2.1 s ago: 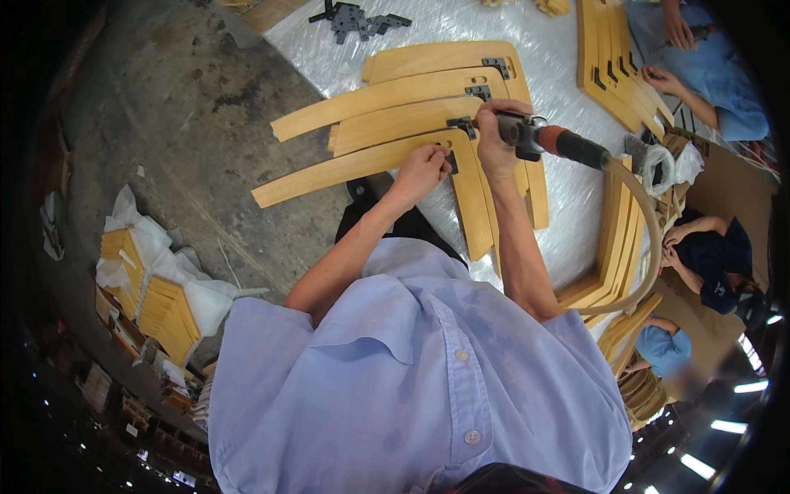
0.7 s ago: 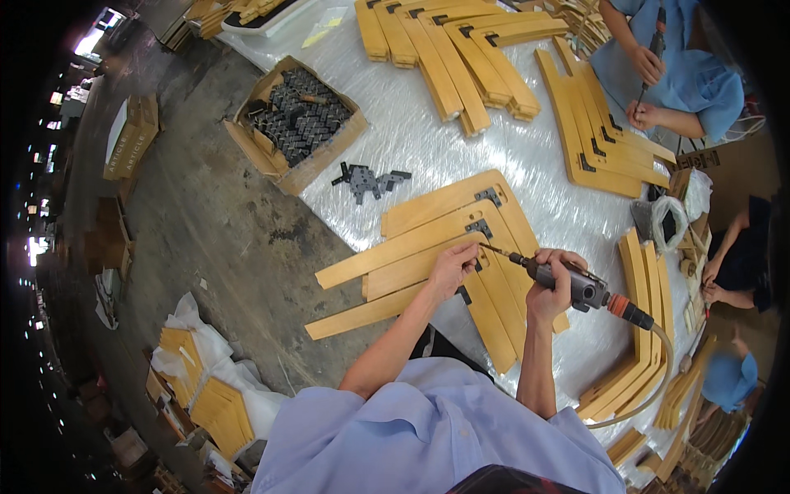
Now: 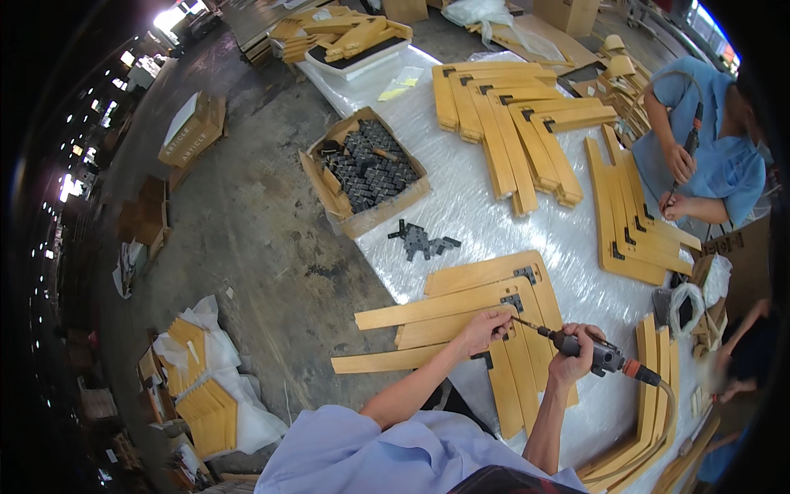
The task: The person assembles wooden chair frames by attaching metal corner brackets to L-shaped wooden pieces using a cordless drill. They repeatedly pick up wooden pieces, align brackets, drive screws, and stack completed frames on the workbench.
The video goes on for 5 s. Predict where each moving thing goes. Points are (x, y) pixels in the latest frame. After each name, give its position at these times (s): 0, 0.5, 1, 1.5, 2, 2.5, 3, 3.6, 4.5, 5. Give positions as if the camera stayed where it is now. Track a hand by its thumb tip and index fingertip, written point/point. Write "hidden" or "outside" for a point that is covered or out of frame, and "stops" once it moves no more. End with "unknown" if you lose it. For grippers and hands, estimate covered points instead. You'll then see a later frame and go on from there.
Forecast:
grey and orange pneumatic screwdriver: (601, 354) (596, 357) (570, 347) (566, 343) (559, 318) (563, 300) (548, 299) (578, 331) (584, 359) (574, 348)
left hand: (509, 312)/(509, 322) (506, 304)/(512, 312) (509, 305)/(516, 305) (506, 302)/(514, 303) (509, 314)/(515, 318) (502, 338)/(511, 343) (496, 332)/(504, 336) (497, 313)/(502, 314) (513, 299)/(517, 302) (514, 301)/(518, 302)
right hand: (581, 333)/(590, 328) (578, 335)/(585, 329) (546, 323)/(559, 316) (539, 318)/(551, 312) (528, 298)/(538, 290) (528, 286)/(539, 276) (516, 286)/(523, 276) (549, 307)/(560, 298) (559, 334)/(572, 325) (548, 322)/(562, 314)

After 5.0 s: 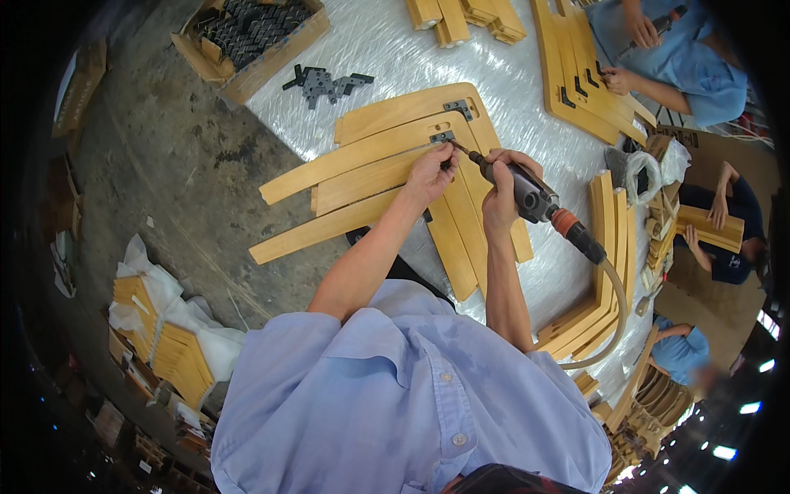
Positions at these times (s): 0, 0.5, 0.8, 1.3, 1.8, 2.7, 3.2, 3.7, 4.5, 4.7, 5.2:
grey and orange pneumatic screwdriver: (533, 196) (525, 183) (518, 158) (506, 131) (521, 127) (546, 218) (540, 224) (528, 223) (568, 256) (568, 257) (569, 267)
left hand: (448, 142)/(452, 143) (448, 140)/(452, 140) (449, 145)/(459, 152) (451, 192)/(461, 191) (453, 170)/(448, 200) (502, 159)/(459, 201) (481, 175)/(479, 217) (473, 193)/(462, 210) (452, 160)/(455, 172) (456, 154)/(459, 161) (461, 157)/(467, 167)
right hand: (497, 163)/(515, 155) (486, 153)/(504, 143) (480, 134)/(492, 124) (467, 119)/(475, 109) (475, 114)/(486, 103) (500, 192)/(512, 179) (495, 198)/(508, 191) (482, 197)/(488, 193) (544, 219)/(559, 207) (544, 221)/(559, 212) (546, 228)/(566, 220)

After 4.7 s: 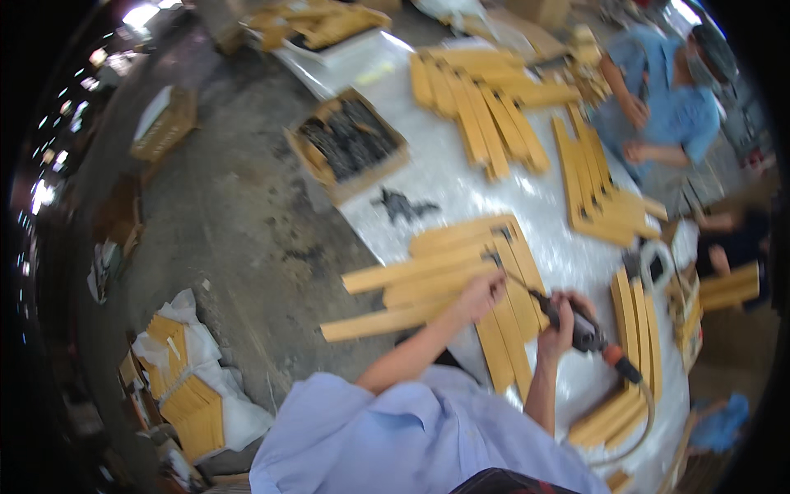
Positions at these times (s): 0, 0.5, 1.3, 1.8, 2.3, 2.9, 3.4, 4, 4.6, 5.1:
grey and orange pneumatic screwdriver: (584, 330) (585, 336) (563, 304) (553, 293) (549, 288) (542, 246) (539, 246) (578, 285) (590, 308) (594, 305)
left hand: (499, 269)/(501, 274) (503, 271)/(507, 278) (499, 264)/(504, 267) (500, 265)/(505, 265) (501, 264)/(504, 265) (493, 295)/(501, 293) (476, 296)/(484, 294) (481, 280)/(491, 285) (494, 277)/(499, 285) (497, 261)/(501, 268)
right hand: (563, 305)/(574, 297) (565, 309)/(579, 301) (541, 280)/(552, 274) (531, 273)/(541, 266) (527, 267)/(537, 261) (516, 236)/(518, 234) (511, 237)/(514, 233) (549, 265)/(561, 258) (564, 287)/(577, 279) (568, 283)/(580, 274)

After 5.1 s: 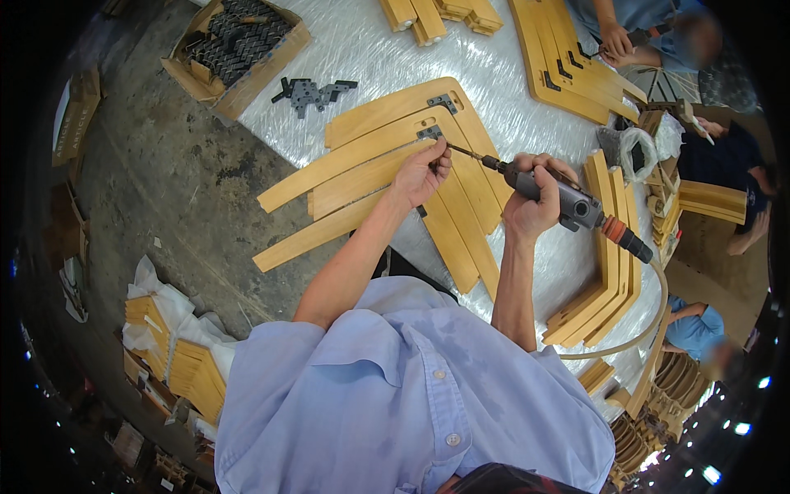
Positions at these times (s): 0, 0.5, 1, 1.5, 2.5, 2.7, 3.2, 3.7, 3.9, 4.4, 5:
grey and orange pneumatic screwdriver: (574, 204) (535, 159) (517, 131) (507, 118) (489, 76) (489, 74) (534, 103) (569, 164) (566, 160) (530, 137) (519, 129)
left hand: (440, 139)/(446, 147) (442, 112)/(451, 115) (438, 108)/(444, 108) (439, 109)/(446, 109) (418, 140)/(431, 145) (416, 148)/(427, 155) (417, 137)/(423, 139) (443, 110)/(449, 119) (444, 109)/(452, 115) (445, 104)/(453, 105) (446, 104)/(452, 104)
right hand: (538, 171)/(555, 161) (501, 127)/(518, 119) (478, 106)/(493, 98) (470, 97)/(483, 87) (449, 72)/(452, 66) (448, 72)/(451, 67) (488, 80)/(501, 74) (533, 131)/(548, 124) (533, 128)/(546, 122) (493, 109)/(508, 103) (483, 103)/(498, 96)

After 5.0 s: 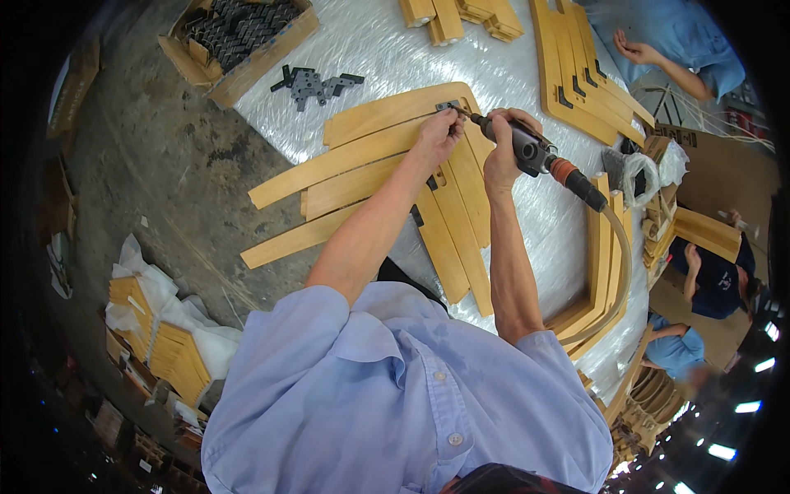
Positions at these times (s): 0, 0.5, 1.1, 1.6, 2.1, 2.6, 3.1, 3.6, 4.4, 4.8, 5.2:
grey and orange pneumatic screwdriver: (531, 149) (519, 88) (511, 87) (538, 105) (579, 213) (584, 221) (585, 228) (581, 218) (541, 164) (539, 157) (541, 112)
left hand: (454, 108)/(460, 109) (452, 155)/(459, 158) (423, 165)/(430, 163) (420, 162)/(429, 158) (443, 131)/(455, 140) (458, 122)/(477, 133) (465, 120)/(484, 127) (473, 115)/(490, 123) (463, 116)/(471, 116) (464, 116)/(470, 115) (468, 132)/(476, 133)
right hand: (497, 117)/(513, 112) (480, 76)/(491, 69) (474, 74)/(479, 70) (497, 80)/(515, 74) (551, 169)/(568, 163) (556, 179)/(569, 174) (560, 185)/(576, 181) (559, 177)/(573, 175) (511, 131)/(528, 127) (507, 125)/(524, 121) (500, 92)/(512, 86)

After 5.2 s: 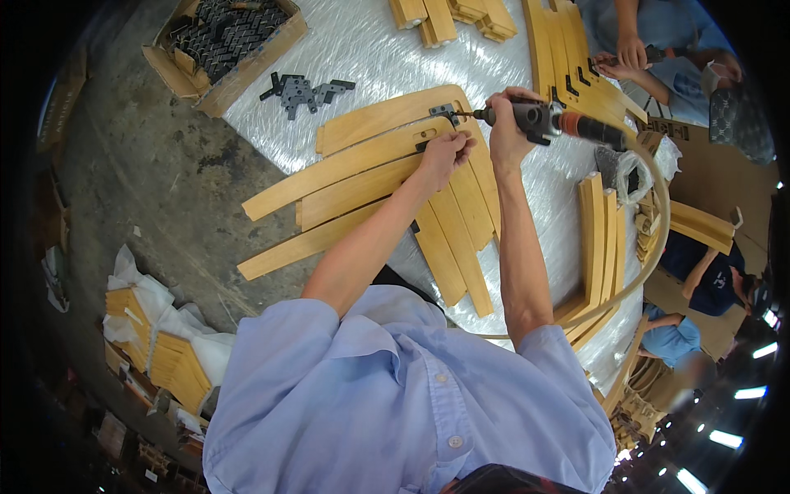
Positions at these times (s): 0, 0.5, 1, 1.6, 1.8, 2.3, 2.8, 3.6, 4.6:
grey and orange pneumatic screwdriver: (538, 120) (540, 93) (515, 92) (566, 232) (537, 296) (515, 294) (520, 290) (525, 307) (525, 307)
left hand: (461, 135)/(469, 135) (435, 173)/(445, 174) (411, 203)/(422, 202) (293, 264)/(303, 259) (306, 266)/(314, 263) (388, 267)/(391, 267) (386, 262)/(393, 260) (366, 128)/(374, 136) (320, 197)/(316, 187)
right hand: (495, 97)/(508, 91) (496, 79)/(508, 75) (480, 80)/(488, 76) (573, 202)/(561, 193) (551, 282)/(540, 269) (527, 287)/(522, 277) (529, 272)/(515, 263) (503, 288)/(495, 281) (467, 277)/(483, 270)

